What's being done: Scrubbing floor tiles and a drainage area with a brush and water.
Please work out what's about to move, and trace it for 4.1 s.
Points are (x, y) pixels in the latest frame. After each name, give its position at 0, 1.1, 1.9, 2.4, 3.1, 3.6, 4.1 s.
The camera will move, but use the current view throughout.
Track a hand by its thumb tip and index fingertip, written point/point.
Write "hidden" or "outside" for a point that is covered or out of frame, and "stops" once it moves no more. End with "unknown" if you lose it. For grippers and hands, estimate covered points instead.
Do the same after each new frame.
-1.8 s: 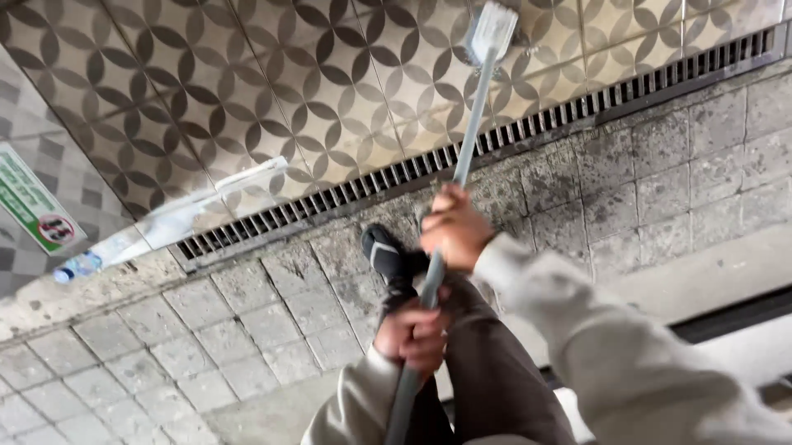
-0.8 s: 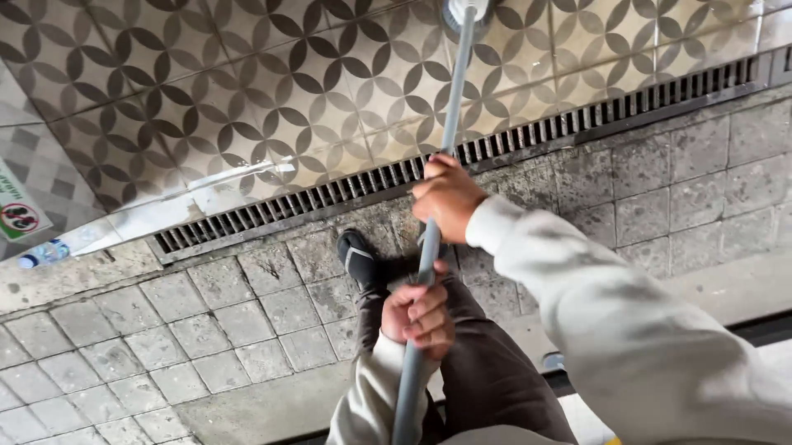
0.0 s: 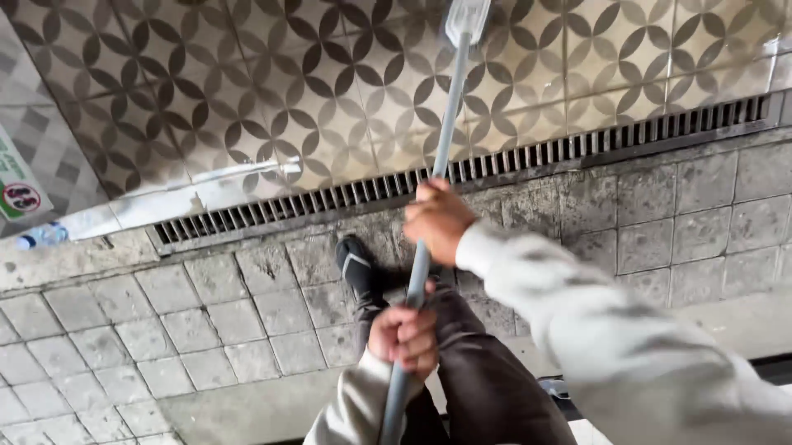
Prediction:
long-handled scrub brush with gray pole and white head: (441, 167) (459, 221) (444, 175) (436, 206) (421, 137) (415, 215) (417, 155)
left hand: (407, 317)/(427, 291) (412, 368)/(438, 340) (415, 295)/(437, 265) (408, 322)/(418, 309) (397, 312)/(406, 304) (383, 305)/(399, 286) (393, 335)/(415, 301)
right hand: (415, 239)/(421, 245) (425, 278)/(433, 285) (417, 244)/(429, 244) (415, 265)/(422, 268) (403, 221)/(415, 227) (393, 273)/(402, 279) (397, 233)/(409, 240)

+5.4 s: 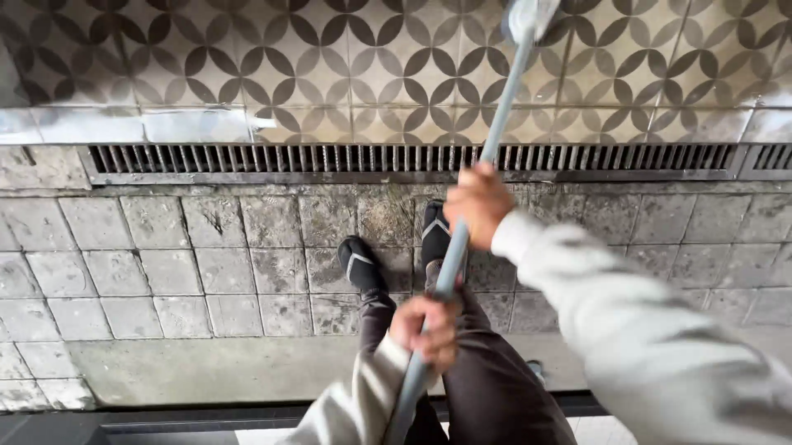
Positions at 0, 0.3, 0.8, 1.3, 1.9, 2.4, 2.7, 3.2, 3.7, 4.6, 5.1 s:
long-handled scrub brush with gray pole and white head: (490, 151) (478, 204) (491, 162) (475, 146) (462, 211) (463, 199) (461, 197) (474, 125) (477, 183) (484, 216) (481, 164)
left hand: (434, 322)/(446, 312) (430, 336)/(444, 320) (436, 333)/(427, 347) (426, 325)/(417, 341) (414, 381)/(434, 353) (417, 381)/(404, 328) (422, 363)/(437, 338) (422, 307)/(442, 292) (407, 361)/(441, 337) (430, 314)/(450, 301) (420, 315)/(438, 302)
right hand: (449, 231)/(460, 234) (440, 253)/(453, 256) (450, 238)/(460, 243) (441, 242)/(450, 243) (427, 278)/(437, 283) (420, 273)/(434, 269) (429, 269)/(435, 261) (433, 214)/(444, 214) (452, 250)/(455, 259) (442, 263)/(450, 274) (444, 245)/(451, 253)

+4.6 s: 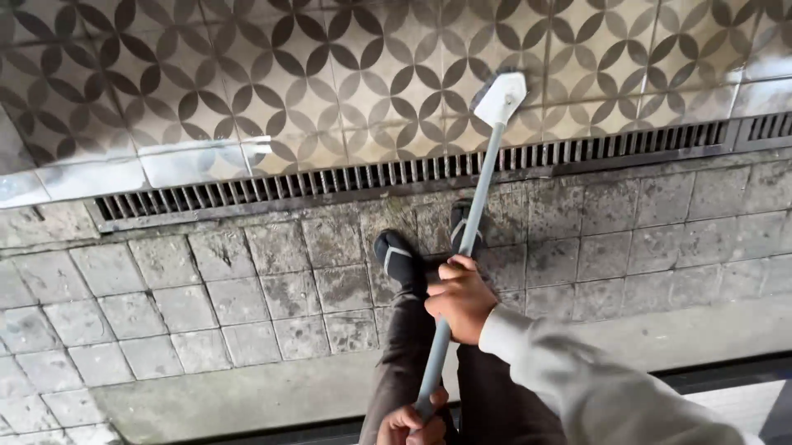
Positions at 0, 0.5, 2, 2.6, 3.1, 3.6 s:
long-handled scrub brush with gray pole and white head: (469, 237) (463, 189) (464, 223) (485, 162) (492, 175) (493, 98)
right hand: (432, 284)/(441, 295) (433, 267)/(439, 275) (442, 287)/(449, 292) (457, 245)/(465, 246) (465, 263)/(477, 258) (465, 168)/(470, 150)

